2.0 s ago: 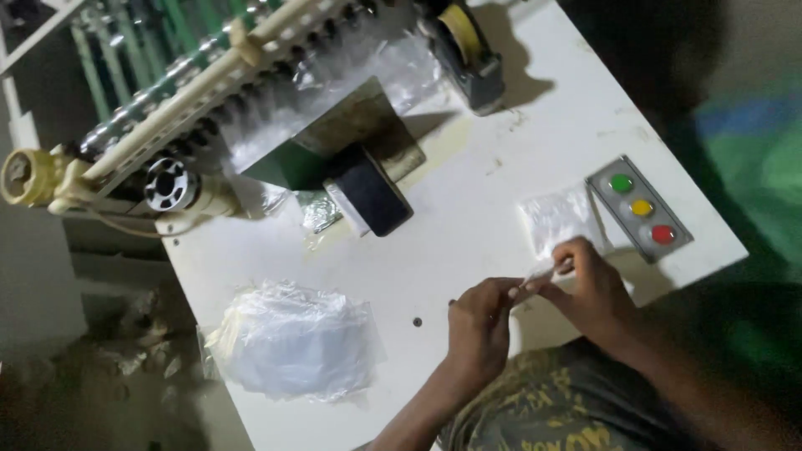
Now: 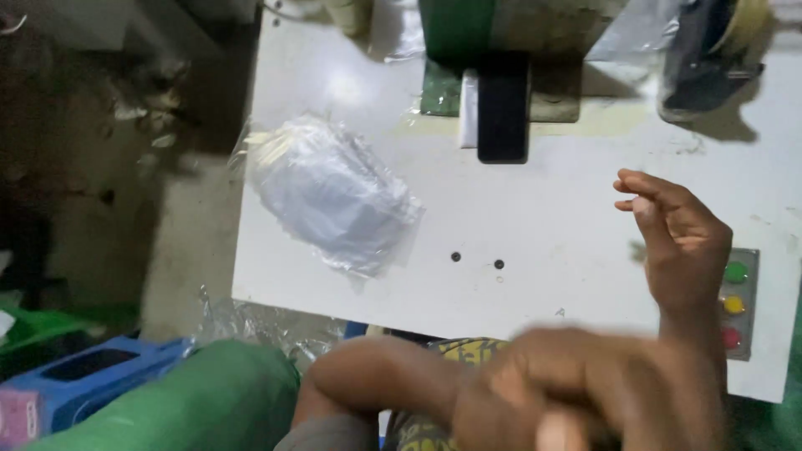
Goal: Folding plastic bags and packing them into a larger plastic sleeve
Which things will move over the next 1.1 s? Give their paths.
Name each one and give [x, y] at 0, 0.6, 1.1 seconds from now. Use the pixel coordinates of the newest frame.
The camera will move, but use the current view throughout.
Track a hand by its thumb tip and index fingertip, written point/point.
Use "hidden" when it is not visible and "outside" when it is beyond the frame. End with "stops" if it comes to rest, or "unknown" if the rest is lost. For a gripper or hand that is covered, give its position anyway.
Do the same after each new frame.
long stack of clear plastic bags: [620, 31] [620, 31] outside
left hand: outside/[763, 434] [406, 27]/[400, 25] [378, 5]/[400, 20]
right hand: [639, 198]/[629, 179] [678, 18]/[646, 20] outside/[634, 27]

